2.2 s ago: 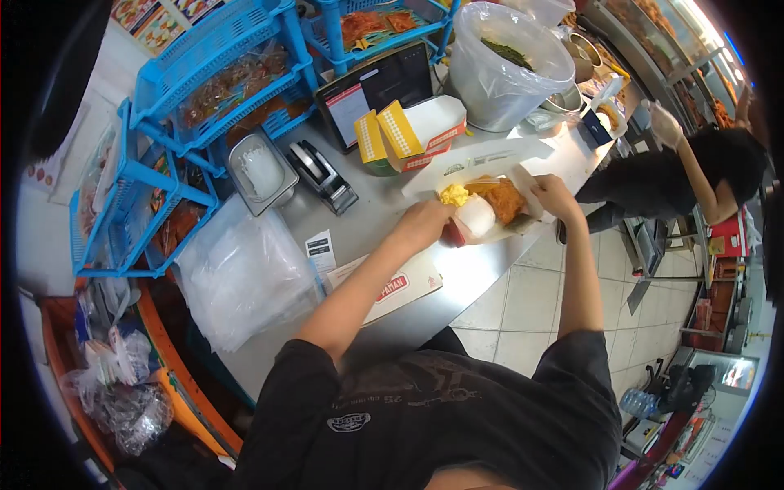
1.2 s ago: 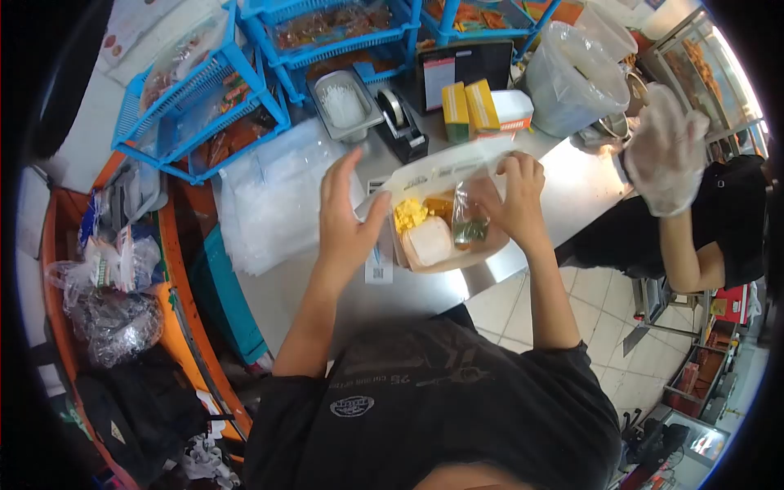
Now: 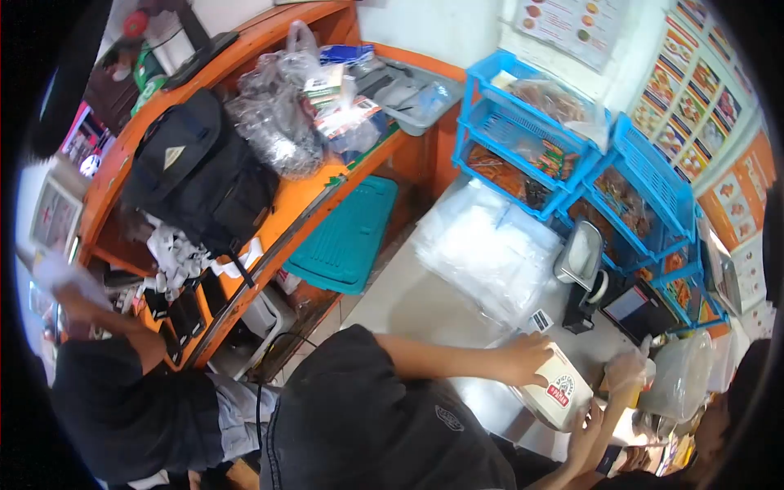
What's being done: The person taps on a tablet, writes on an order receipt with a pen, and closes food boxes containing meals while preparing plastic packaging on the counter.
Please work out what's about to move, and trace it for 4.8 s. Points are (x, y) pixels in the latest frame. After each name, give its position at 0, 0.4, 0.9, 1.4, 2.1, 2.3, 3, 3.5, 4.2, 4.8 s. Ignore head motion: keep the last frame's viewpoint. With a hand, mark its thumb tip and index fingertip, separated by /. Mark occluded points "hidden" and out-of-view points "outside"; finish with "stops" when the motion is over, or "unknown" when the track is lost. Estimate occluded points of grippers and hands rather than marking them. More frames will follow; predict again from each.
cream and red meal box: (555, 387) (558, 388) (561, 390) (558, 387) (551, 379) (547, 374) stops
left hand: (540, 378)/(540, 354) (543, 377)/(530, 360) (524, 394)/(543, 386) (523, 394)/(542, 386) (529, 398)/(536, 394) (521, 393)/(525, 389) stops
right hand: (580, 411)/(590, 403) (577, 407)/(583, 407) (555, 430)/(577, 415) (559, 423)/(569, 412) (532, 417)/(556, 406) (572, 387)/(577, 376) (580, 331)/(574, 337) (589, 308)/(586, 313) (586, 323)/(584, 328) (581, 328)/(581, 338)

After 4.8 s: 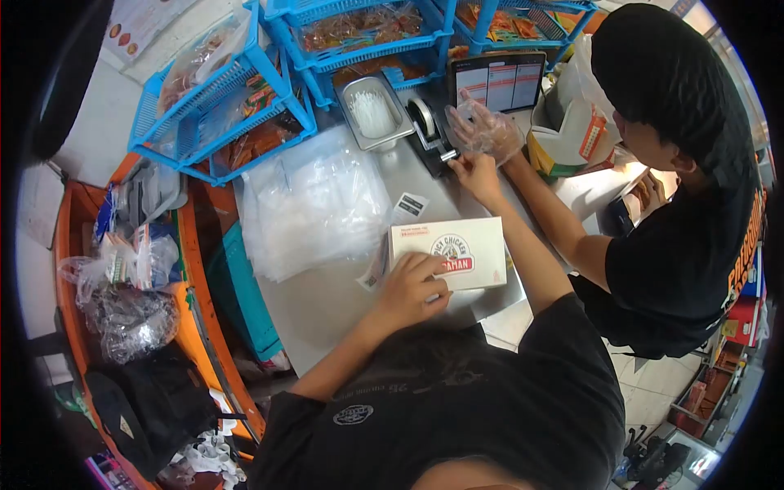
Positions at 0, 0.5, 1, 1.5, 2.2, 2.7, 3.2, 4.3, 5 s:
white printed order receipt: (402, 218) (402, 218) (402, 218) (402, 218) (402, 218) (399, 190) (399, 191) (381, 245) (383, 314)
strip of clear tape: (450, 156) (459, 218) (467, 295) hidden hidden hidden hidden hidden hidden
left hand: (445, 294)/(440, 293) (450, 296)/(450, 291) (448, 295)/(458, 284) (420, 236)/(424, 236) (343, 150)/(336, 140) (402, 173)/(387, 169) (398, 172)/(393, 171) (378, 232)/(373, 212) (381, 296)/(368, 266)
right hand: (451, 164)/(461, 170) (515, 270)/(510, 274) (462, 294)/(461, 304) (466, 291)/(469, 276) (488, 186)/(476, 188) (498, 208)/(481, 217) (495, 225)/(485, 235) (463, 177)/(464, 172) (439, 146)/(439, 155)

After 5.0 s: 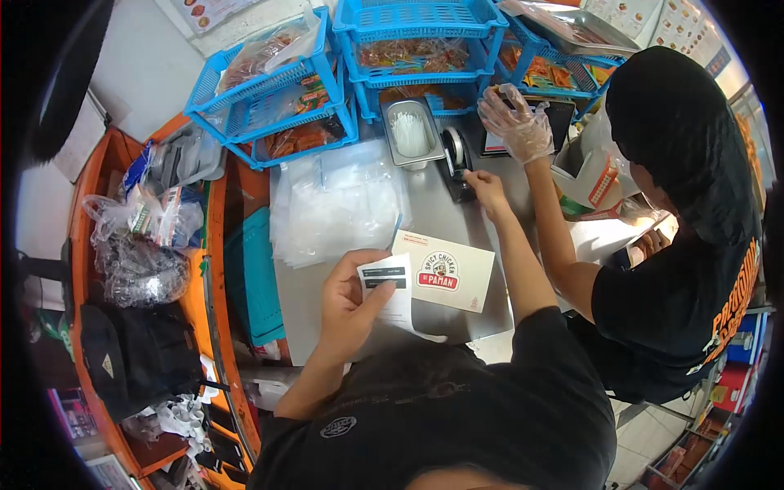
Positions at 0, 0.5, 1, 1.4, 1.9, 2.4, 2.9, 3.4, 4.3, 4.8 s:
cream and red meal box: (442, 271) (442, 271) (442, 271) (442, 271) (442, 271) (446, 269) (428, 289) (454, 292) (454, 292) (472, 277)
cream and red meal box: hidden hidden hidden hidden hidden hidden (489, 296) (464, 272) (436, 245) (454, 268)
white printed order receipt: (391, 298) (396, 290) (449, 259) (447, 266) (454, 268) (478, 283) (468, 300) (488, 300) (459, 290) (479, 272)
left hand: (392, 283)/(386, 256) (389, 274)/(382, 265) (379, 244)/(381, 242) (383, 250)/(387, 252) (432, 266)/(429, 235) (454, 310)/(502, 271) (439, 335)/(496, 298) (469, 335)/(512, 286) (427, 283)/(419, 264) (333, 232)/(323, 209)
right hand: (464, 174)/(463, 182) (484, 191)/(493, 179) (500, 267)/(513, 225) (492, 272)/(509, 233) (490, 277)/(507, 244) (521, 275)/(511, 280) (478, 299)/(483, 312) (461, 293)/(428, 294) (485, 301)/(487, 283) (402, 284)/(416, 253)

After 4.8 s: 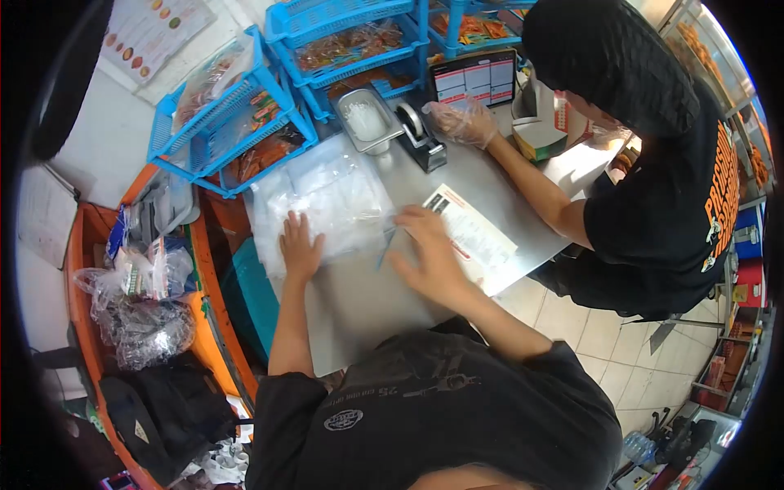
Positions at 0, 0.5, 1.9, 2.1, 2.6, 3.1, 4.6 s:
cream and red meal box: (435, 238) (443, 259) stops
clear plastic bag: (321, 202) (311, 208) (308, 256) (297, 287) (335, 275) (363, 296) (358, 318)
left hand: (318, 234)/(302, 215) (305, 252)/(302, 240) (273, 285)/(280, 248) (299, 301)/(273, 248) (301, 292)/(271, 269) (360, 297)/(346, 307) (245, 363)/(254, 360)
right hand: (394, 255)/(398, 221) (319, 212)/(321, 211) (342, 309)/(329, 279) (346, 317)/(319, 258) (359, 285)/(370, 299) (351, 296)/(362, 301) (436, 248)/(432, 292)

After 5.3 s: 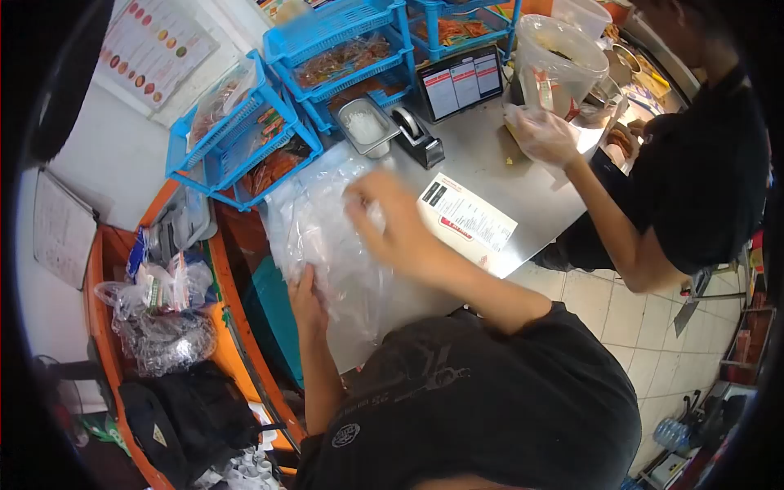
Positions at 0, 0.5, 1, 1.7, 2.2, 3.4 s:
cream and red meal box: (467, 220) (467, 220) (467, 220) (467, 220) (461, 219) (370, 292)
white printed order receipt: (470, 214) (470, 214) (470, 214) (470, 214) (468, 216) (369, 288)
clear plastic bag: (343, 263) (376, 296) (372, 290) (391, 286) stops
left hand: (310, 264)/(314, 257) (333, 306)/(322, 297) (340, 330)/(315, 296) (371, 272)/(372, 260) (440, 184)/(446, 183) (312, 301)/(317, 301)
right hand: (337, 251)/(334, 226) (409, 311)/(381, 268) (411, 272)/(385, 248) (542, 205)/(523, 210) (515, 238)/(496, 237) (412, 249)/(417, 247)

